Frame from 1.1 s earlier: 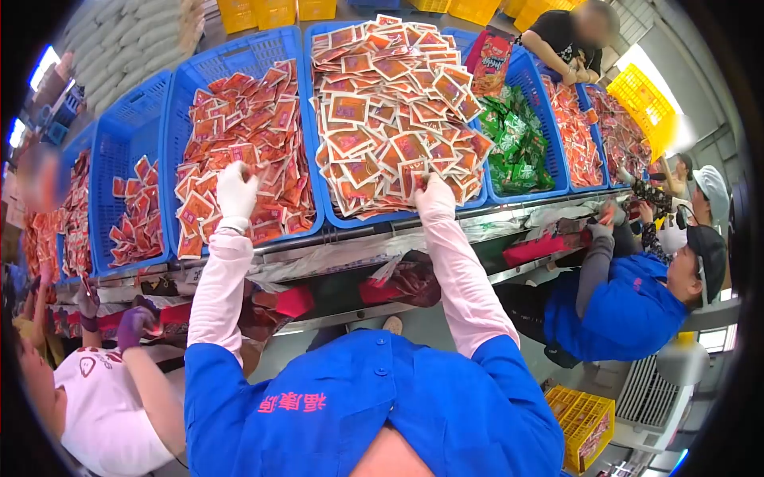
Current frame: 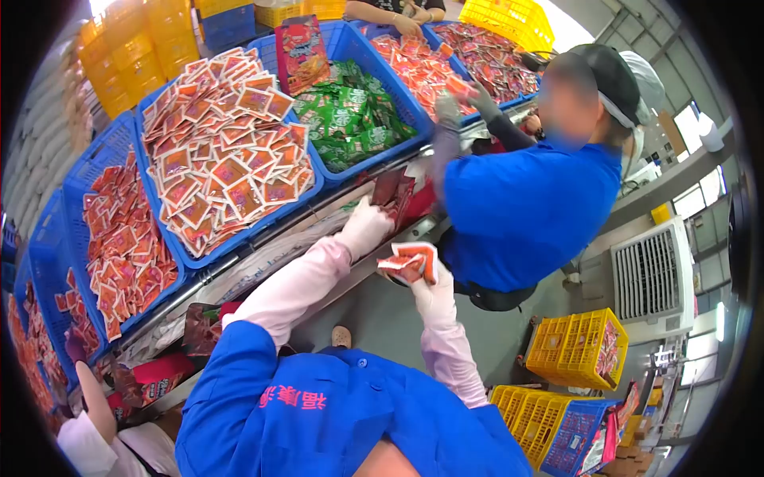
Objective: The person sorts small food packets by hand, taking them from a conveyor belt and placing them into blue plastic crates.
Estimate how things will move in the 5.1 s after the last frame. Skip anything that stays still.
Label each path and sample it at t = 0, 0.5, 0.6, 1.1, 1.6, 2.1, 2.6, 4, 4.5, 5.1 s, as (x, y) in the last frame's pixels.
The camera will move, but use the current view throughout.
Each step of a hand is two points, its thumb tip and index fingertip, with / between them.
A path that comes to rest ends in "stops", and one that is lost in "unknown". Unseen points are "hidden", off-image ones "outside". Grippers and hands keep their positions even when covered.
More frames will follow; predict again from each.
red foil snack bag: (400, 197) (268, 271) (254, 286) (168, 333) (168, 333) (168, 333) (168, 333) hidden hidden hidden
red-orange snack packet: hidden hidden hidden hidden (147, 263) (183, 246) (337, 237) hidden hidden hidden
white-edged orange packet: hidden hidden hidden (211, 179) (216, 184) (228, 206) (330, 220) hidden hidden hidden
red foil snack bag: hidden (405, 210) (405, 210) (405, 210) (405, 210) (405, 210) (342, 249) (178, 314) (178, 314) hidden
red-orange snack packet: hidden hidden hidden hidden hidden hidden hidden (158, 239) (287, 254) hidden
white-edged orange packet: hidden hidden hidden hidden hidden hidden hidden (220, 205) (281, 250) hidden
red foil snack bag: hidden hidden hidden hidden hidden hidden hidden (344, 232) (296, 273) (185, 343)
left hand: (383, 231)/(384, 228) (279, 304)/(281, 305) (276, 320)/(278, 322) (171, 299)/(169, 299) (141, 261)/(139, 260) (178, 242)/(180, 243) (317, 278)/(316, 261) (158, 249)/(160, 240) (286, 292)/(279, 278) (151, 261)/(142, 255)
right hand: (406, 264)/(404, 249) (288, 286)/(294, 280) (272, 298)/(276, 289) (217, 214)/(214, 193) (236, 189)/(238, 181) (223, 200)/(225, 197) (338, 230)/(331, 222) (220, 208)/(226, 193) (294, 253)/(285, 251) (218, 252)/(219, 247)

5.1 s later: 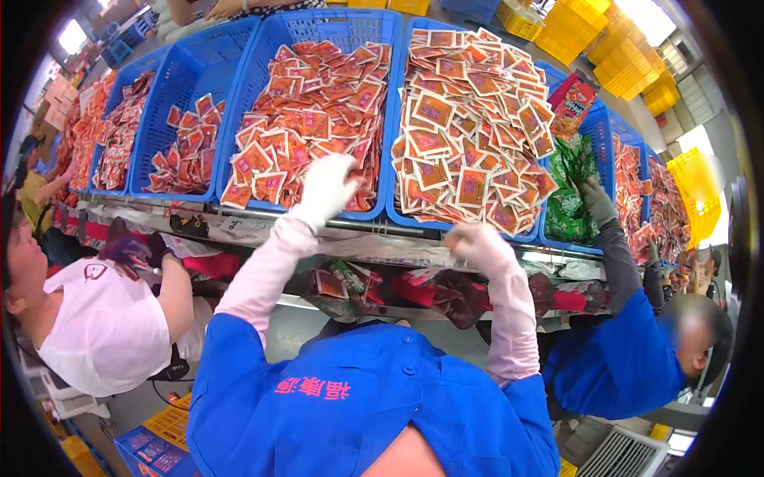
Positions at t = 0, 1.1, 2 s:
red foil snack bag: hidden (481, 291) (409, 290)
left hand: (366, 184)/(358, 170) (460, 320)/(462, 315) (324, 179)/(323, 179)
right hand: (452, 240)/(451, 233) (481, 301)/(477, 300) (435, 143)/(436, 138)

